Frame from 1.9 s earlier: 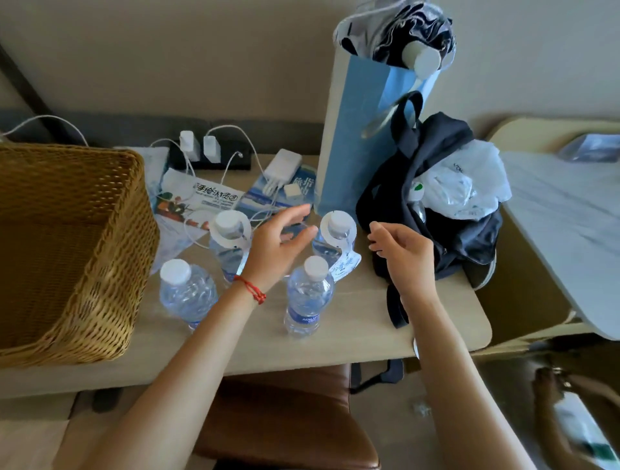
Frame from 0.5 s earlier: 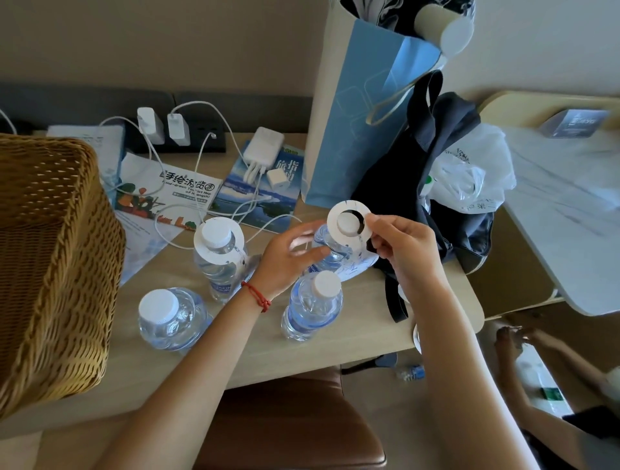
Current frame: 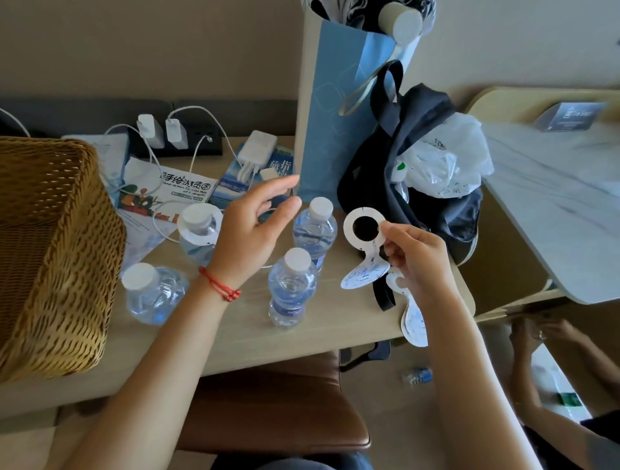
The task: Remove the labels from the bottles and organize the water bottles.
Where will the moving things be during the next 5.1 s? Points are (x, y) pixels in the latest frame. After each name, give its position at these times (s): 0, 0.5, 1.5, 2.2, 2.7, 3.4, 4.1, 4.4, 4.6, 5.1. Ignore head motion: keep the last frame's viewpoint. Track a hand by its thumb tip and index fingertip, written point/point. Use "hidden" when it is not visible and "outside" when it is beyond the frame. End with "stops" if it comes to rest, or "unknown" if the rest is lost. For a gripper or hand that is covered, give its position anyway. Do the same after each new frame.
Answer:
white paper bottle neck tag: (369, 256) (435, 293) (421, 306) (422, 311) stops
white paper bottle neck tag: (206, 239) (206, 239) (206, 239) (206, 239) (206, 239) (206, 239) (206, 239) (206, 239) (220, 242) (221, 236)
left hand: (297, 200)/(297, 175) (399, 274)/(390, 244) (390, 292)/(379, 270) (390, 297)/(377, 271) (381, 300)/(357, 266) (189, 259)/(172, 226) (173, 215)/(174, 194) (191, 239)/(194, 213) (194, 247)/(199, 217) (197, 248)/(202, 215)
right hand: (380, 224)/(381, 234) (446, 264)/(446, 273) (425, 270)/(423, 275) (423, 277)/(422, 265) (404, 265)/(403, 244) (259, 232)/(266, 213) (223, 199)/(232, 189) (221, 201)/(215, 206) (220, 207)/(215, 211) (220, 198)/(211, 209)

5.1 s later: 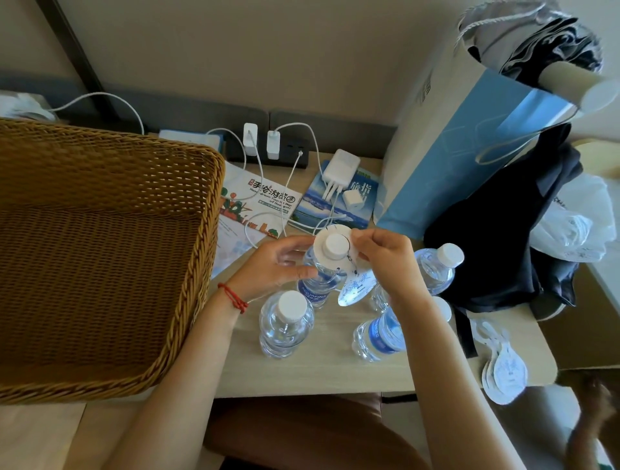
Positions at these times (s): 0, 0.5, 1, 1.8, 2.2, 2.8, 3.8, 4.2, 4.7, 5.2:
white paper bottle neck tag: (353, 269) (352, 270) (375, 275) (571, 366) (538, 374) (495, 357) (501, 356) stops
clear water bottle with blue label: (385, 333) (385, 333) (385, 333) (385, 333) (385, 333) (385, 333) (385, 333) (385, 333) (385, 333) (401, 327)
left hand: (315, 273)/(319, 239) (316, 272)/(318, 240) (312, 234)/(307, 200) (546, 364)/(511, 318) (521, 376)/(508, 344) (480, 352)/(465, 325) (469, 408)/(448, 377) (356, 429)/(344, 395) (292, 382)/(273, 352) (308, 349)/(282, 317)
right hand: (351, 229)/(344, 240) (356, 227)/(350, 236) (390, 227)/(380, 244) outside/(599, 343) (574, 342)/(565, 357) (513, 322)/(516, 333) (505, 372)/(501, 355) (433, 398)/(433, 372) (405, 375)/(420, 350) (385, 345)/(409, 314)

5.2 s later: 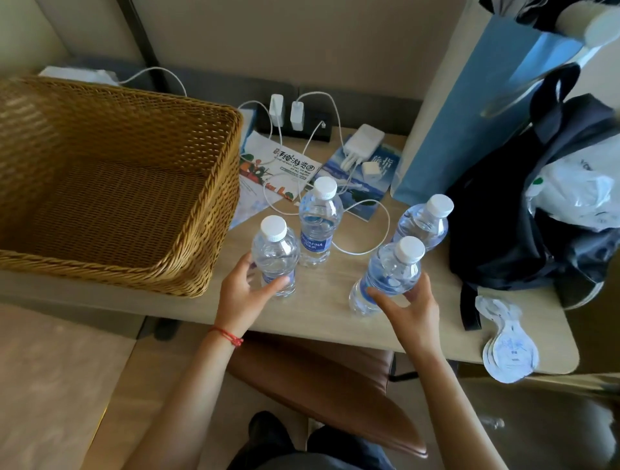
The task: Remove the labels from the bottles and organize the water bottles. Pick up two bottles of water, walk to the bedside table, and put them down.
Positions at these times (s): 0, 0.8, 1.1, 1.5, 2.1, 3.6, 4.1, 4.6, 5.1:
clear water bottle with blue label: (275, 259) (272, 293) (249, 329) (176, 412) outside hidden hidden hidden hidden
clear water bottle with blue label: (387, 276) (368, 299) (355, 336) (297, 390) outside hidden hidden hidden hidden
left hand: (292, 279)/(274, 251) (284, 290)/(278, 273) (254, 315)/(259, 304) (184, 383)/(179, 379) outside unknown
right hand: (368, 290)/(396, 264) (354, 298)/(365, 281) (344, 325)/(343, 310) (281, 368)/(283, 358) outside unknown

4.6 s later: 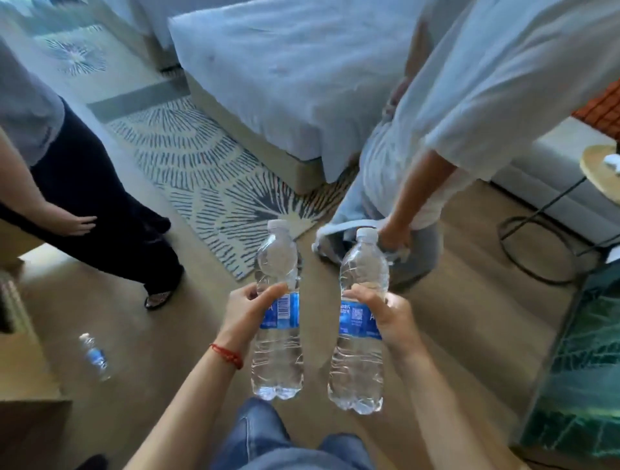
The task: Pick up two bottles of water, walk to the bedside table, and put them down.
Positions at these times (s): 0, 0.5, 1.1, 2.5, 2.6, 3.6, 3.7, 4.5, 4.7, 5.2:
clear water bottle with blue label: (278, 310) (218, 227) (217, 107) outside outside outside outside outside outside outside
clear water bottle with blue label: (360, 320) (291, 222) (271, 91) outside outside outside outside outside outside outside
left hand: (287, 286)/(280, 296) (222, 205)/(223, 218) (217, 83)/(217, 108) outside outside outside outside outside outside outside
right hand: (354, 292)/(346, 295) (279, 198)/(282, 213) (261, 68)/(262, 91) outside outside outside outside outside outside outside

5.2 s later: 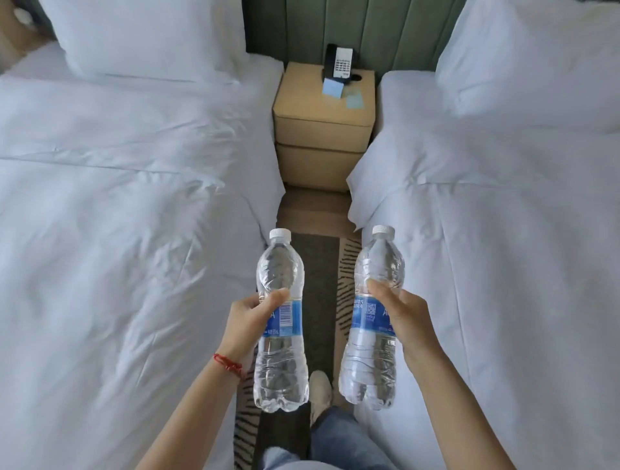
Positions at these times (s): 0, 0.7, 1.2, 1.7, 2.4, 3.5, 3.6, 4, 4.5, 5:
clear water bottle with blue label: (281, 319) (294, 143) (300, 64) (313, 29) (287, 7) (292, 43) (293, 46) stops
clear water bottle with blue label: (374, 317) (354, 147) (353, 78) (354, 38) (325, 11) (321, 51) (321, 52) stops
left hand: (283, 286)/(287, 306) (297, 118)/(298, 129) (310, 43)/(303, 55) (318, 6)/(314, 20) outside (297, 43)/(293, 35) (297, 47)/(294, 38) (299, 48)/(295, 43) stops
right hand: (370, 279)/(372, 288) (348, 110)/(351, 121) (347, 46)/(349, 55) (349, 9)/(350, 15) outside (311, 41)/(319, 40) (310, 43)/(319, 42) (308, 47)/(316, 42) stops

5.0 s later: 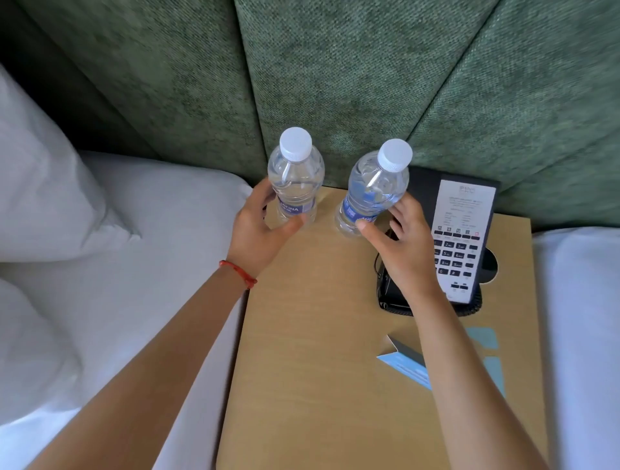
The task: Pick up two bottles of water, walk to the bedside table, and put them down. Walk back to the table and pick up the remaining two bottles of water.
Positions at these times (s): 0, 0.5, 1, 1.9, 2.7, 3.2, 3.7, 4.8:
left hand: (305, 216)/(287, 180) (286, 274)/(264, 227) outside/(177, 423) unknown
right hand: (355, 225)/(381, 190) (369, 281)/(402, 229) (346, 457)/(359, 359) unknown

